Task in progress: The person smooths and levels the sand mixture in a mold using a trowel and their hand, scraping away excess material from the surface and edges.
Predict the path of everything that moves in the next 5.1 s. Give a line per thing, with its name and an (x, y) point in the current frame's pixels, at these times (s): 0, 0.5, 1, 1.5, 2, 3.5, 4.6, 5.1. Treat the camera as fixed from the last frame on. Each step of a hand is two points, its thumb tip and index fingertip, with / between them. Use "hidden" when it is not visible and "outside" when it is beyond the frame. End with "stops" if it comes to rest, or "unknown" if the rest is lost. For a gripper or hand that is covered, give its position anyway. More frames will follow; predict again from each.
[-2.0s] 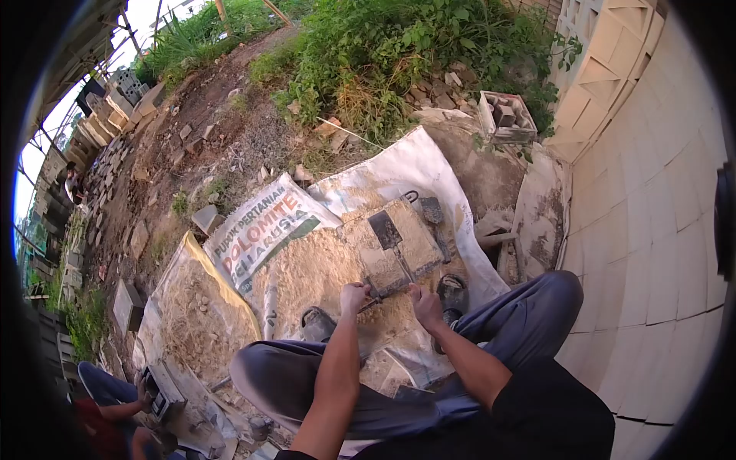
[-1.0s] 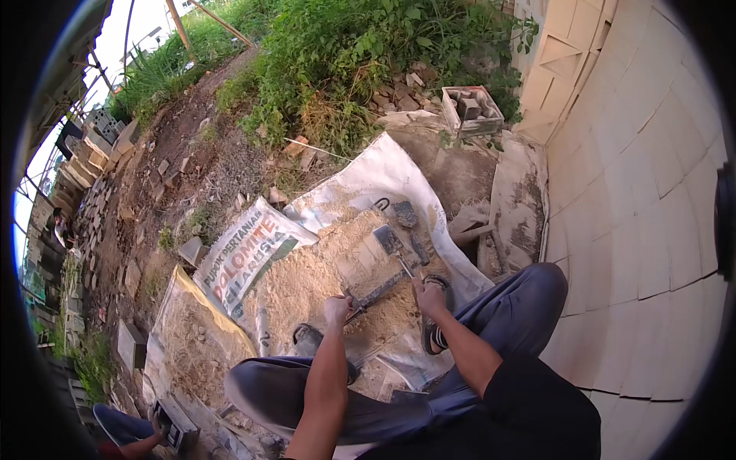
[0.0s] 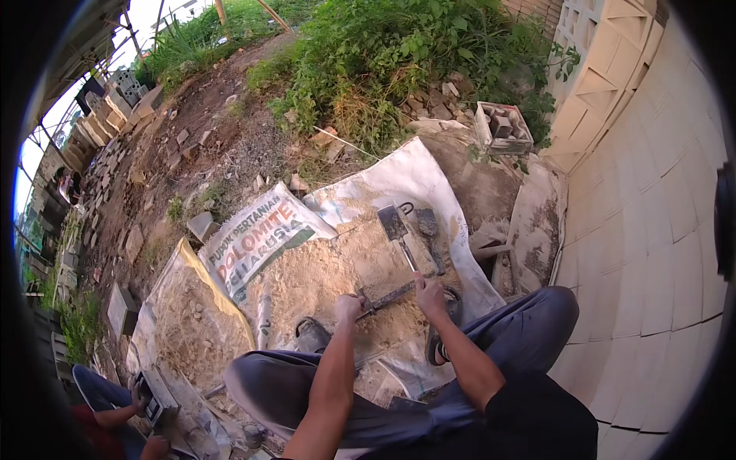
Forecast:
metal tamper with rod handle: (400, 239) (367, 255) (330, 296) (343, 318) (328, 291) stops
small dark-bladed trowel: (429, 229) (429, 229) (429, 229) (429, 229) (429, 229) (429, 229) (445, 270) (393, 296)
left hand: (364, 297)/(362, 300) (353, 295)/(348, 295) (314, 338)/(317, 328) (350, 297)/(357, 285) (382, 283)/(358, 264) (391, 265)/(372, 250) (370, 305)/(353, 290) (359, 301)/(356, 298)
right hand: (417, 273)/(422, 288) (378, 283)/(392, 297) (343, 320)/(348, 317) (440, 218)/(437, 213) (437, 226)/(435, 218) (440, 256)/(442, 254) (439, 293)/(443, 300) (392, 316)/(396, 327)

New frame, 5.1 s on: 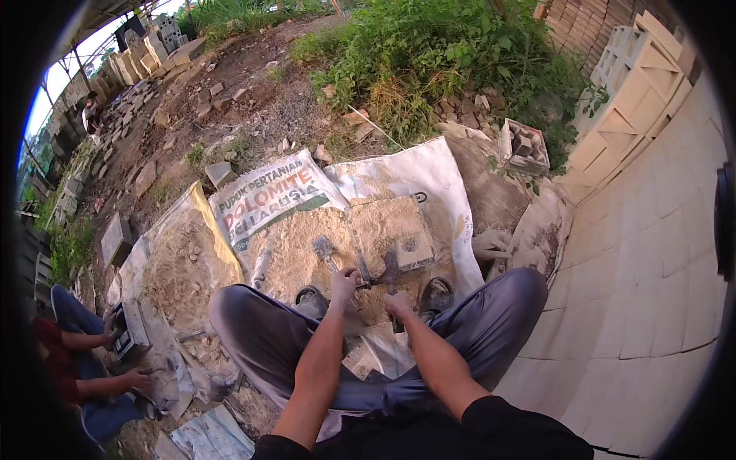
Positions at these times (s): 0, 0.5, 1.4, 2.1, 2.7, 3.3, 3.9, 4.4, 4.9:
small dark-bladed trowel: (390, 274) (440, 238) (387, 239) (355, 243) (376, 252) (316, 245) (298, 246) stops
wide rectangular finishing trowel: hidden hidden hidden (209, 289) (209, 289) (209, 289) (209, 289) (288, 189) (400, 201)
left hand: (357, 271)/(355, 268) (367, 266)/(350, 250) (366, 270)/(343, 245) (364, 265)/(338, 245) (365, 276)/(350, 250) (252, 221)/(252, 223) (233, 270)/(229, 265) (269, 168)/(264, 179) (350, 262)/(335, 261)
right hand: (385, 292)/(387, 304) (429, 256)/(436, 258) (387, 253)/(393, 253) (362, 255)/(368, 253) (382, 267)/(388, 268) (318, 264)/(323, 254) (276, 274)/(277, 274) (300, 231)/(316, 205) (402, 236)/(407, 244)

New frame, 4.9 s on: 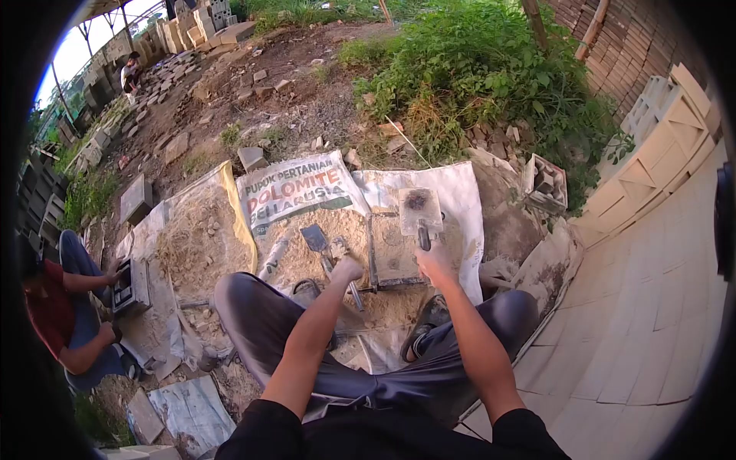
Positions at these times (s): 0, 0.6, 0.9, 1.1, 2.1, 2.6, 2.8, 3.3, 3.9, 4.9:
wide rectangular finishing trowel: (420, 216) (418, 214) (428, 223) (436, 227) (390, 236) (391, 237) (391, 240) (393, 260) (397, 298) (392, 268)
left hand: (362, 265)/(348, 262) (350, 262)/(346, 250) (368, 272)/(366, 254) (364, 276)/(365, 260) (375, 205)/(364, 195) (388, 229)/(379, 211) (389, 233)/(379, 215) (391, 256)/(382, 235) (396, 298)/(385, 277) unknown
right hand: (416, 249)/(419, 257) (413, 239)/(416, 245) (425, 243)/(429, 251) (429, 246)/(434, 257) (397, 247)/(405, 255) (381, 244)/(393, 252) (382, 248)/(393, 256) (386, 272)/(397, 281) (396, 314)/(406, 322) (388, 286)/(399, 291)

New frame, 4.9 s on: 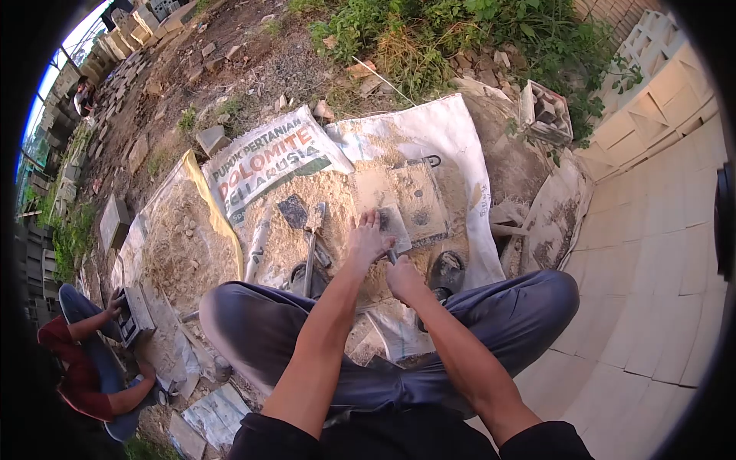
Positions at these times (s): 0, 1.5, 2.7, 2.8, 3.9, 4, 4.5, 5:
wide rectangular finishing trowel: (390, 232) (388, 240) (412, 198) (407, 187) (430, 273) (432, 289) (430, 181) (444, 242)
right hand: (389, 263)/(402, 264) (383, 271)/(398, 275) (408, 221)/(424, 235) (405, 209)/(419, 223) (429, 308)/(440, 303) (433, 325)/(441, 316) (430, 202)/(439, 210) (442, 269)/(453, 274)

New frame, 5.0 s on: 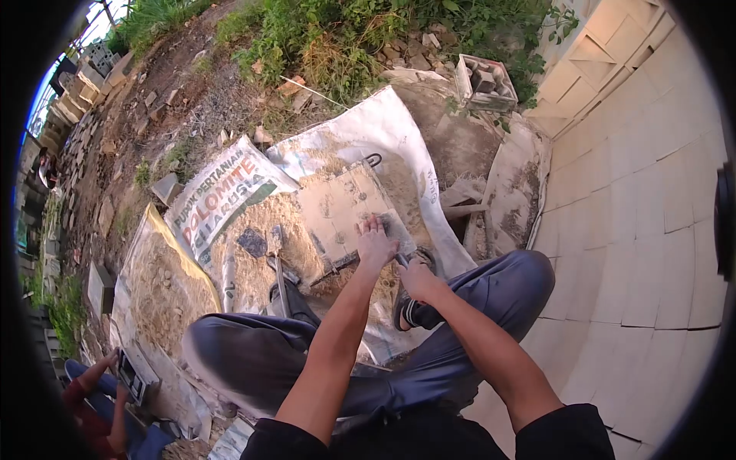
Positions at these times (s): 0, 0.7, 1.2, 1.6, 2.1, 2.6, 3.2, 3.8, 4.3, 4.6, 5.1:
wide rectangular finishing trowel: (394, 239) (330, 291) (271, 239) (257, 236) (282, 242) (274, 227) (274, 225) (285, 205) (362, 152) (403, 93) (390, 100)
right hand: (397, 266)/(412, 268) (351, 301)/(371, 302) (289, 266)/(301, 282) (270, 256)/(279, 269) (294, 266)/(307, 268) (302, 249)/(317, 250) (305, 245)/(318, 243) (312, 235)/(325, 235) (382, 182)/(378, 202) (441, 116)/(447, 144) (419, 127)/(430, 144)

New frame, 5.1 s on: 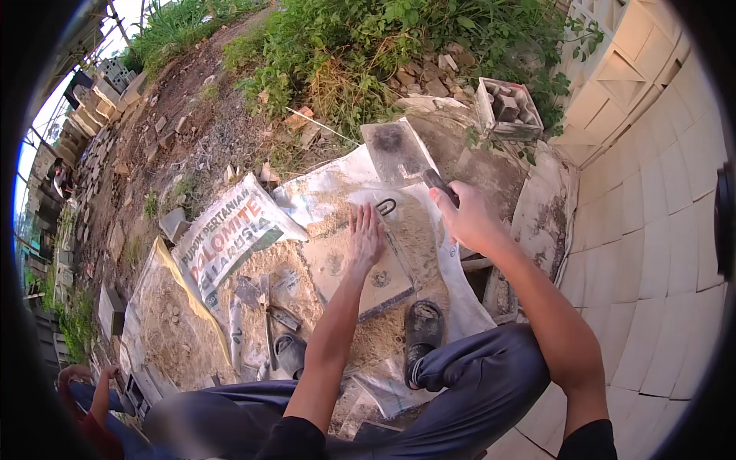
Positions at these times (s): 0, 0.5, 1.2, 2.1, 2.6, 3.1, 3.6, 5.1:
wide rectangular finishing trowel: (398, 156) (383, 254) (377, 248) (373, 232) (387, 268) (409, 317) (354, 250) (348, 302)
left hand: (381, 224)/(371, 206) (382, 257)/(369, 236) (377, 247)/(360, 225) (373, 233)/(355, 212) (388, 266)/(372, 241) (409, 318)/(393, 289) (358, 249)/(335, 221) unknown
right hand: (434, 193)/(448, 210) (387, 289)/(402, 290) (379, 282)/(395, 279) (371, 256)/(388, 264) (388, 299)/(404, 303) (407, 353)/(424, 355) (355, 286)/(376, 289) (349, 331)/(367, 327)

